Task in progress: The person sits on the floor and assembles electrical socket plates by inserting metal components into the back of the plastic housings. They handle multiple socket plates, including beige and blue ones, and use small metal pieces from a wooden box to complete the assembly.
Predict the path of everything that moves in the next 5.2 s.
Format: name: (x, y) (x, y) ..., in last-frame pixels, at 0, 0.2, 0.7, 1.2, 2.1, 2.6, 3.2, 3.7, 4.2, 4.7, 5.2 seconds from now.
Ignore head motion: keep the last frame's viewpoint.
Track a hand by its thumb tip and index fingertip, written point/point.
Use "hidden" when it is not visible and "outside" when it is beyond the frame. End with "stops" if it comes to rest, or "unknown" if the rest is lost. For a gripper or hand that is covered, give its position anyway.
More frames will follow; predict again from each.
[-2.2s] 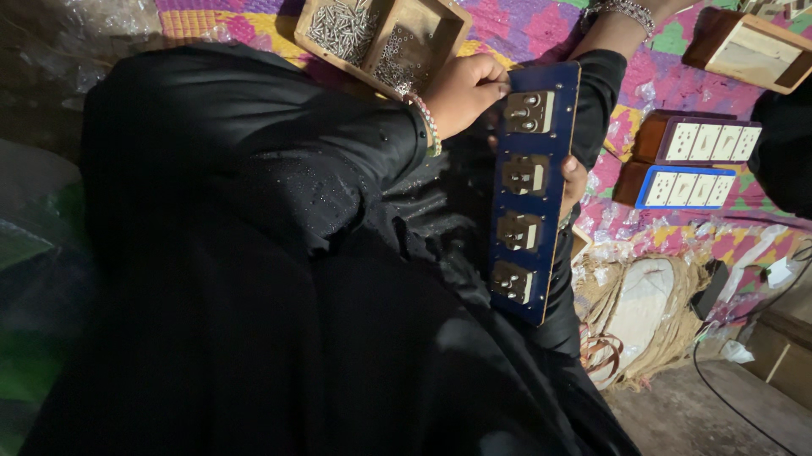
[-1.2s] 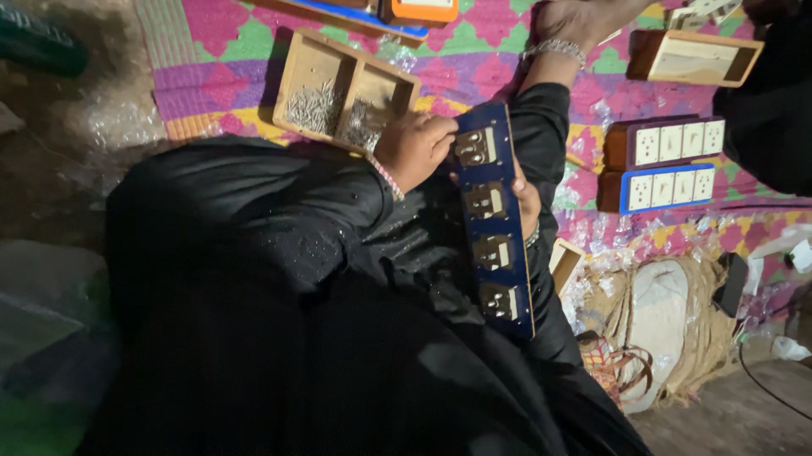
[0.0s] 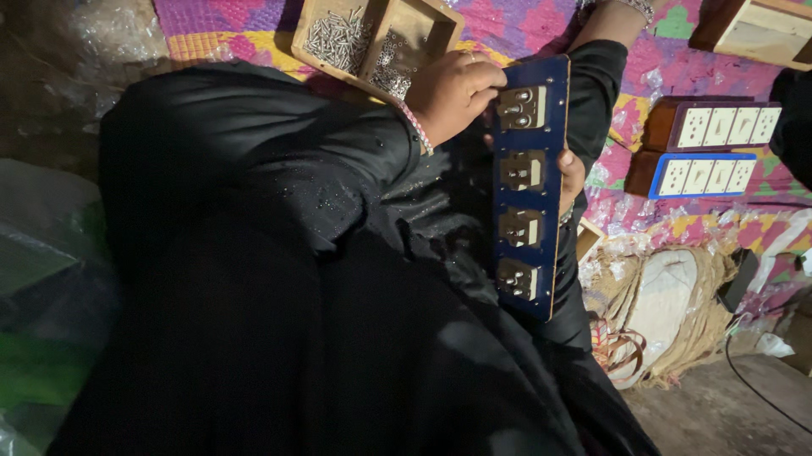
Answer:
dark blue socket plate: (530, 187) (531, 188) (531, 188) (532, 189) (531, 193) (533, 197) (519, 188) (521, 185) (523, 187) (516, 189) (510, 187)
left hand: (496, 88)/(499, 83) (498, 89)/(499, 82) (497, 89)/(497, 83) (498, 93)/(500, 86) (491, 87)/(497, 79) (492, 89)/(496, 79) (472, 78)/(483, 75) (478, 79)/(491, 80) (478, 79)/(491, 79) (477, 81)/(488, 83) (473, 81)/(479, 80)
right hand: (569, 148)/(529, 114) (567, 152)/(529, 110) (569, 150)/(524, 106) (570, 151)/(526, 113) (564, 146)/(533, 92) (566, 148)/(535, 90) (557, 150)/(529, 100) (555, 147)/(520, 109) (554, 150)/(517, 107) (546, 150)/(519, 102) (541, 152)/(515, 103)

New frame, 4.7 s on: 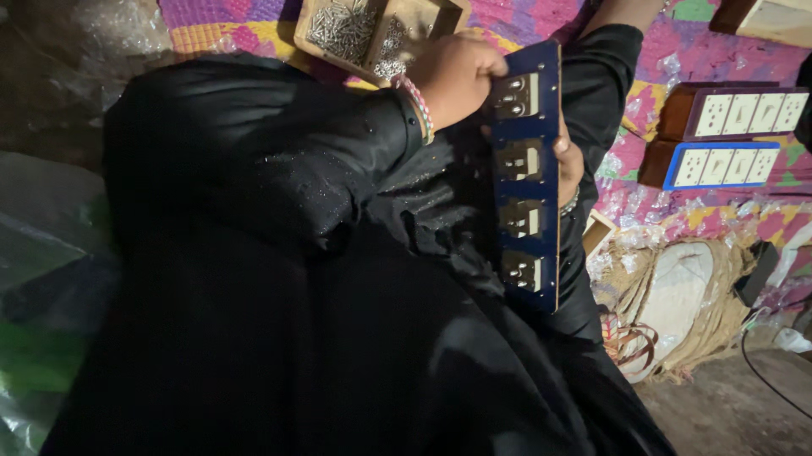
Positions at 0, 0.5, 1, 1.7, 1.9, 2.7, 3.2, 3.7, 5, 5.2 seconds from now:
left hand: (486, 67)/(497, 69) (482, 68)/(489, 67) (500, 69)/(496, 65) (504, 62)/(492, 70) (474, 35)/(467, 38) (421, 61)/(415, 56) (422, 64)/(419, 65) (417, 69)/(409, 66) (490, 114)/(486, 114) (489, 113)/(484, 115)
right hand: (557, 139)/(530, 89) (552, 140)/(525, 90) (548, 139)/(523, 88) (541, 161)/(516, 110) (539, 161)/(513, 112) (547, 152)/(523, 102) (546, 146)/(520, 100) (547, 142)/(519, 99) (555, 144)/(524, 104) (554, 144)/(522, 104)

